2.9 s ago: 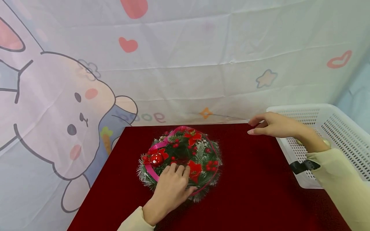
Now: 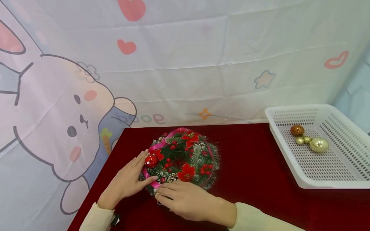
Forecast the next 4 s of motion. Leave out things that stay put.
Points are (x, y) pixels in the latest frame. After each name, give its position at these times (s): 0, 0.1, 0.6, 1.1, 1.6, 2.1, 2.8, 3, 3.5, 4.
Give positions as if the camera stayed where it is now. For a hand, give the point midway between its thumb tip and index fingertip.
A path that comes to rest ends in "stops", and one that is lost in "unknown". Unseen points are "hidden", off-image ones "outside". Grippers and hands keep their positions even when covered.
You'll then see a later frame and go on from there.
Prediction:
small gold bauble: hidden hidden hidden hidden (165, 171) (175, 155) (212, 125) (226, 120) (264, 105) hidden
right hand: (162, 197) (161, 197) (155, 193) (156, 191) (164, 170) (174, 153) (208, 125) (221, 122) (257, 108) unknown

